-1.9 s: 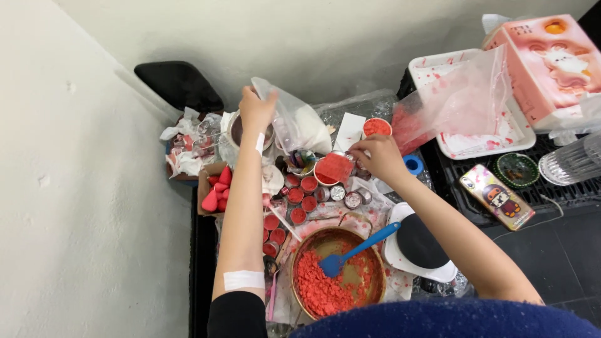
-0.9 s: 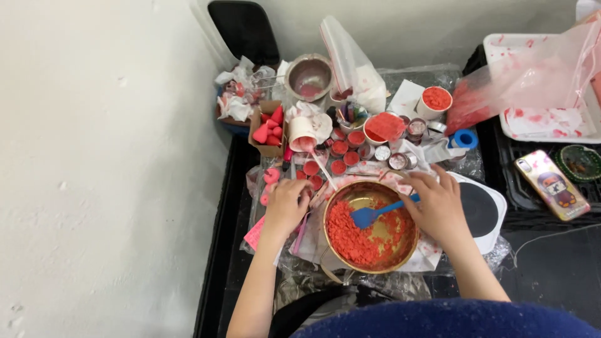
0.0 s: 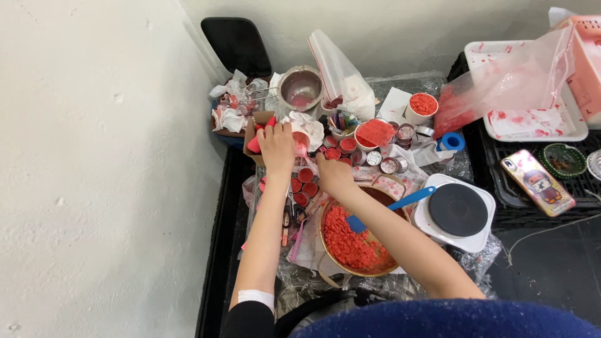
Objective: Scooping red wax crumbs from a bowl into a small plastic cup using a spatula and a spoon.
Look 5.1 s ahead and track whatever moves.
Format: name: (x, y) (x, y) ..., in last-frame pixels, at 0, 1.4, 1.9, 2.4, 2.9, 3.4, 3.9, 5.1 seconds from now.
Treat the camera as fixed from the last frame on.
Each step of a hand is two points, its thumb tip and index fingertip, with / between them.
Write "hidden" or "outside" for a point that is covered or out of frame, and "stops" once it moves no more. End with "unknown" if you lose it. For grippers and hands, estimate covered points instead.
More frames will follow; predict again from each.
blue silicone spatula: (394, 206) (394, 206) (394, 206) (394, 206) (394, 206) (394, 206) (378, 214) (388, 188)
long-handled pink-stained spoon: (311, 163) (380, 202) (361, 187) (392, 171) (392, 175) (405, 166) (414, 176) (447, 174)
paper cup with pale pink wax bits: (299, 143) (331, 197) (330, 198) (302, 211) (296, 150) stops
white paper cup: hidden (342, 197) (347, 212) (366, 205) (362, 209) (338, 200) (314, 202) (281, 209)
left hand: (288, 136)/(286, 130) (321, 186)/(321, 178) (319, 187)/(319, 180) (292, 202)/(289, 197) (292, 156)/(281, 149) (344, 223)/(324, 185) (322, 219)/(301, 193) (294, 220)/(269, 197)
right hand: (323, 178)/(322, 162) (381, 212)/(366, 207) (350, 219)/(352, 193) (377, 193)/(386, 192) (376, 200)/(381, 192) (389, 191)/(393, 181) (401, 199)/(410, 188) (407, 189)/(417, 184)

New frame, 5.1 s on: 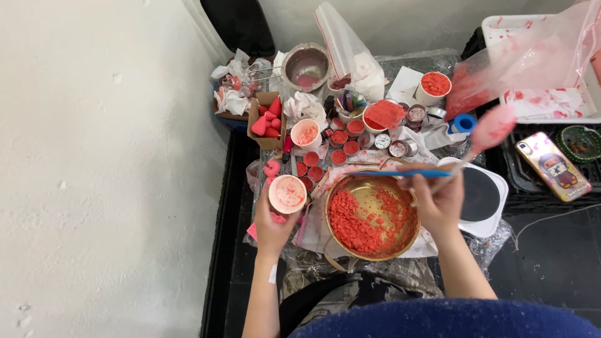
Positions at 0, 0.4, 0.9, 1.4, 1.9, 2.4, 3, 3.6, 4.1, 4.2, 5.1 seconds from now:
blue silicone spatula: (399, 174) (322, 183) (319, 200) (334, 165) stops
long-handled pink-stained spoon: (464, 160) (321, 160) (323, 172) (368, 170) (385, 203) (397, 182) (385, 206) (413, 190) (419, 195) (418, 209) (428, 200)
white paper cup: (287, 195) (276, 196) (281, 195) (296, 197) (319, 196) (324, 192) (335, 196) (353, 202) (348, 196) (346, 195) (352, 200)
left hand: (301, 207)/(275, 184) (288, 208)/(262, 186) (292, 209)/(267, 187) (307, 210)/(286, 188) (328, 212)/(305, 186) (333, 208)/(312, 184) (341, 209)/(323, 184) (356, 223)/(337, 191) (353, 215)/(334, 187) (352, 213)/(333, 187) (354, 219)/(336, 189)
right hand: (419, 175)/(431, 171) (324, 187)/(321, 170) (324, 204)/(320, 181) (372, 187)/(373, 182) (413, 218)/(411, 198) (421, 183)/(418, 175) (397, 192)/(393, 194) (444, 189)/(441, 186) (444, 205)/(439, 198) (444, 216)/(437, 210) (460, 205)/(453, 202)

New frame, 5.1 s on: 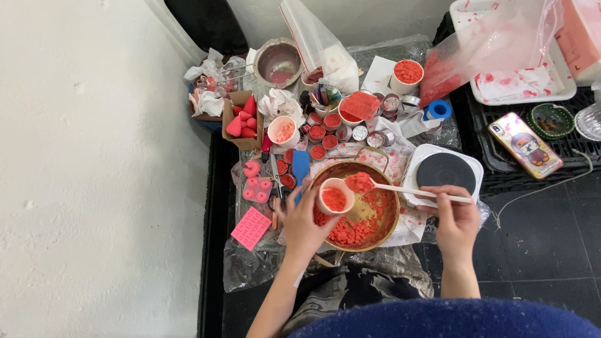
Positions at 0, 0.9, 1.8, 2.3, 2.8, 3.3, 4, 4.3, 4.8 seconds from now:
long-handled pink-stained spoon: (409, 191) (391, 227) (416, 199) (405, 188) (369, 210) (400, 195) (400, 178) (370, 191) (375, 210)
white paper cup: (335, 197) (324, 189) (338, 203) (327, 195) (315, 184) (306, 187) (322, 191) (316, 187) (322, 186)
left hand: (339, 217)/(318, 188) (337, 207)/(314, 185) (340, 224)/(321, 192) (337, 213)/(319, 187) (324, 202)/(309, 179) (317, 204)/(303, 184) (331, 210)/(313, 183) (325, 203)/(309, 180) (331, 203)/(317, 182)
right hand: (440, 194)/(433, 191) (413, 223)/(406, 220) (452, 199)/(444, 194) (424, 199)/(418, 193) (391, 205)/(385, 206) (428, 191)/(420, 190) (425, 184)/(418, 180) (392, 191)/(383, 191) (399, 200)/(391, 201)

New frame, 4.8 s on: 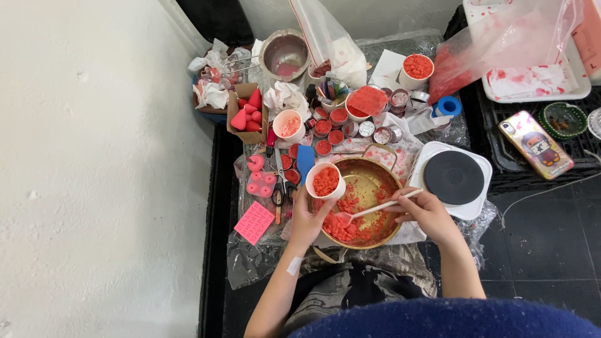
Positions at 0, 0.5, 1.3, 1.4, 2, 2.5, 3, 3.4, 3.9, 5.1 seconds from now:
long-handled pink-stained spoon: (377, 207) (416, 187) (398, 221) (386, 225) (406, 201) (401, 193) (374, 202) (378, 221) (417, 193) (388, 226)
white paper cup: (325, 182) (334, 189) (330, 182) (331, 181) (316, 182) (344, 194) (324, 180) (324, 180) (328, 187) (334, 183)
left hand: (334, 199)/(319, 178) (337, 210)/(319, 179) (342, 198)/(326, 172) (342, 196)/(327, 171) (325, 199)/(308, 176) (348, 216)/(329, 183) (333, 198)/(321, 175) (333, 197)/(318, 174) (329, 207)/(313, 177) (339, 202)/(321, 175)
right hand: (402, 198)/(394, 198) (452, 188)/(442, 186) (423, 217)/(415, 215) (410, 222)/(403, 220) (436, 198)/(426, 197) (427, 205)/(418, 204) (396, 209)/(388, 207) (402, 215)/(393, 215) (451, 193)/(442, 191) (412, 225)/(405, 223)

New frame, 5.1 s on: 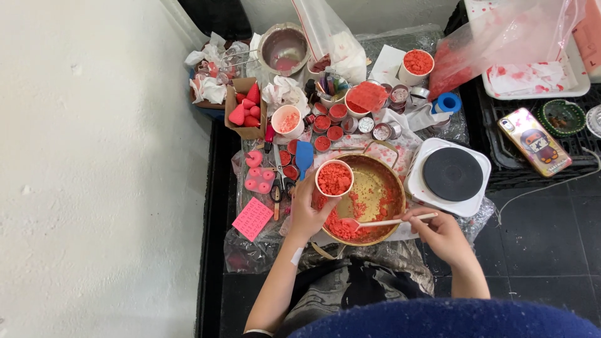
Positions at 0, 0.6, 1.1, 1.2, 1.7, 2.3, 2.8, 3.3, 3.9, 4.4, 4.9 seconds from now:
long-handled pink-stained spoon: (388, 223) (420, 193) (429, 182) (436, 183) (396, 224) (384, 204) (426, 193) (400, 188) (381, 210) stops
white paper cup: (334, 178) (336, 183) (345, 186) (343, 185) (337, 178) (323, 181) (343, 190) (336, 185) (328, 185) stops
right hand: (412, 222)/(405, 219) (450, 187)/(439, 186) (452, 193)/(444, 188) (456, 192)/(448, 184) (416, 221)/(409, 218) (408, 202)/(398, 200) (458, 199)/(448, 194) (424, 204)/(420, 197) (413, 216)/(418, 205) (417, 205)/(425, 195) (411, 204)/(417, 196)

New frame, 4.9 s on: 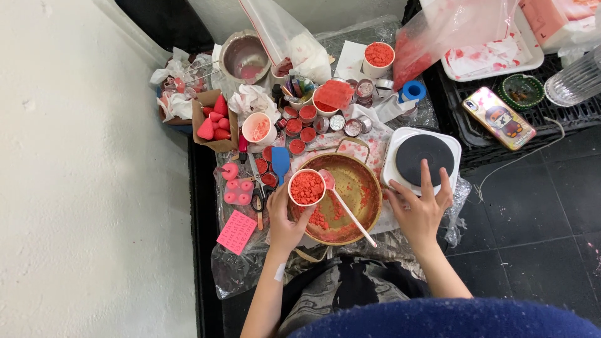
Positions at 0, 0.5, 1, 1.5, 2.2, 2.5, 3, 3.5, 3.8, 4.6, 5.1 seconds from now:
white paper cup: (306, 188) (308, 188) (305, 188) (282, 189) (268, 198) (258, 198) (300, 192) (321, 198) stops
brass pan with handles: (336, 199) (336, 199) (336, 199) (336, 199) (340, 200) (351, 192) (397, 159) (395, 152) (380, 151) (370, 155) (363, 159)
left hand: (314, 206)/(294, 181) (314, 207)/(295, 182) (312, 206)/(291, 181) (296, 200)/(274, 182) (285, 209)/(259, 192) (279, 207)/(247, 186) (312, 206)/(286, 180) (315, 220)/(293, 189) (283, 218)/(281, 210) (316, 231)/(312, 226) (313, 230)/(310, 229)
right hand: (388, 193)/(392, 185) (380, 189)/(385, 186) (362, 204)/(363, 198) (368, 236)/(355, 225) (380, 212)/(378, 195) (400, 204)/(393, 197) (447, 180)/(436, 171) (445, 174)/(435, 163) (430, 172)/(420, 160) (420, 174)/(410, 164) (413, 175)/(404, 165)

